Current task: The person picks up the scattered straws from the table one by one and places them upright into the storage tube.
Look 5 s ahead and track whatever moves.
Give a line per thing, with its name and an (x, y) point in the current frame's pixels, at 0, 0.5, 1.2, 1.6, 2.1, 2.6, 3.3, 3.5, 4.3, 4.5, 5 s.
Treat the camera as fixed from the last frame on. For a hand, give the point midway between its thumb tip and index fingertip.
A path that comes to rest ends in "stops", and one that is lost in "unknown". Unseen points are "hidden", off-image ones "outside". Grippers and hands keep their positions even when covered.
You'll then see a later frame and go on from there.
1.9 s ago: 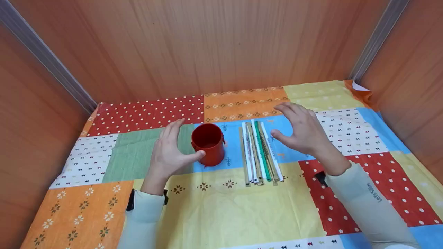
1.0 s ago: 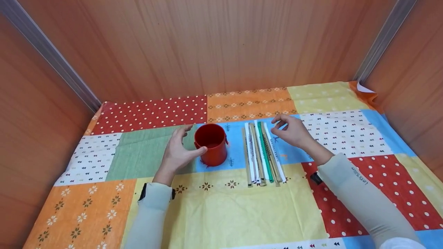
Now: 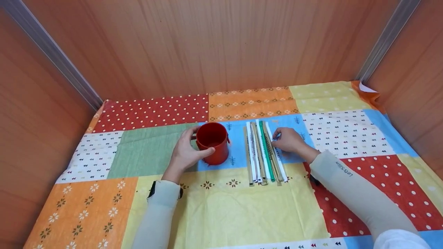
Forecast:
white paper-wrapped straw: (276, 151) (276, 151) (277, 151) (277, 151) (278, 146) (271, 135) (253, 111) (249, 108) (235, 120) (233, 124) (227, 135)
left hand: (204, 138) (204, 138) (199, 142) stops
right hand: (270, 141) (271, 142) (272, 145) (270, 144) (270, 137) (264, 127) (249, 112) (243, 112) (230, 122) (231, 124) (243, 123)

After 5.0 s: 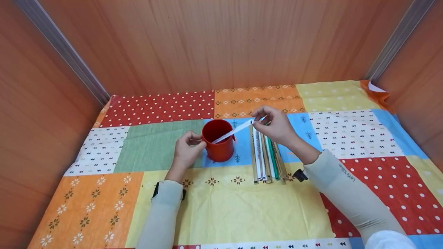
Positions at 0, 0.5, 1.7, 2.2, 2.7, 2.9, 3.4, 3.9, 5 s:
brown paper-wrapped straw: (279, 152) (279, 152) (279, 151) (279, 151) (280, 150) (280, 149) (280, 142) (275, 130) (266, 112)
right hand: (249, 121) (265, 127) (274, 144) (273, 145) (273, 146) (275, 144) (274, 136) (271, 125) (260, 115)

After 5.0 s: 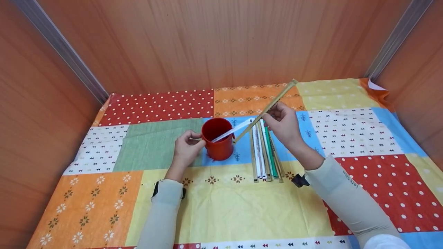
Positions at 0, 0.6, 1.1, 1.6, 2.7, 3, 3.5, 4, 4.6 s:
brown paper-wrapped straw: (266, 111) (263, 109) (250, 118) (239, 129) (234, 131) stops
right hand: (260, 113) (259, 111) (250, 118) (248, 121) (264, 133) (265, 139) stops

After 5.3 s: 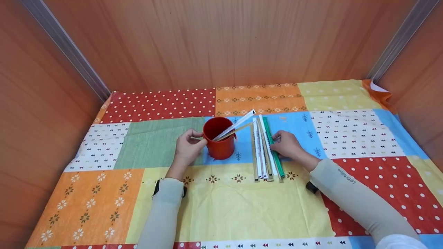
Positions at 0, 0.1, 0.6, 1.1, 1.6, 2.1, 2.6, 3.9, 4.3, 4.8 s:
green wrapped straw: (273, 147) (274, 147) (275, 141) (269, 135) (264, 125) (266, 118) (264, 114) (235, 131) stops
right hand: (268, 143) (269, 143) (269, 138) (265, 132) (260, 127) (258, 122) (255, 116) (261, 126) (263, 135) (262, 140)

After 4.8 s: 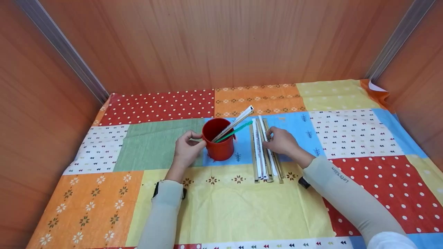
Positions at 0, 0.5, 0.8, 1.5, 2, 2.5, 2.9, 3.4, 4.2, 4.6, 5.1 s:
white paper-wrapped straw: (268, 147) (267, 146) (266, 147) (266, 147) (267, 143) (267, 139) (268, 136) (266, 132) (264, 130) (261, 126) (260, 124)
right hand: (262, 140) (263, 144) (264, 146) (264, 146) (266, 144) (263, 139) (262, 136) (259, 135) (258, 131) (256, 130) (255, 125)

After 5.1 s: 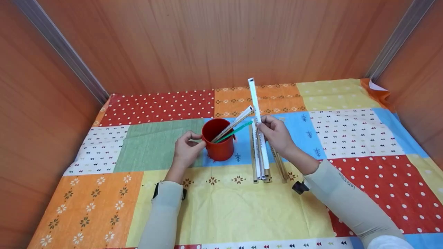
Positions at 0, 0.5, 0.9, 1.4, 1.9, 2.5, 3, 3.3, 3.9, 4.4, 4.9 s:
white paper-wrapped straw: (260, 124) (263, 117) (266, 114) (238, 129) (234, 132) stops
right hand: (254, 126) (256, 118) (256, 116) (253, 119) (253, 124) (254, 131) (253, 138) (254, 140) (258, 143) stops

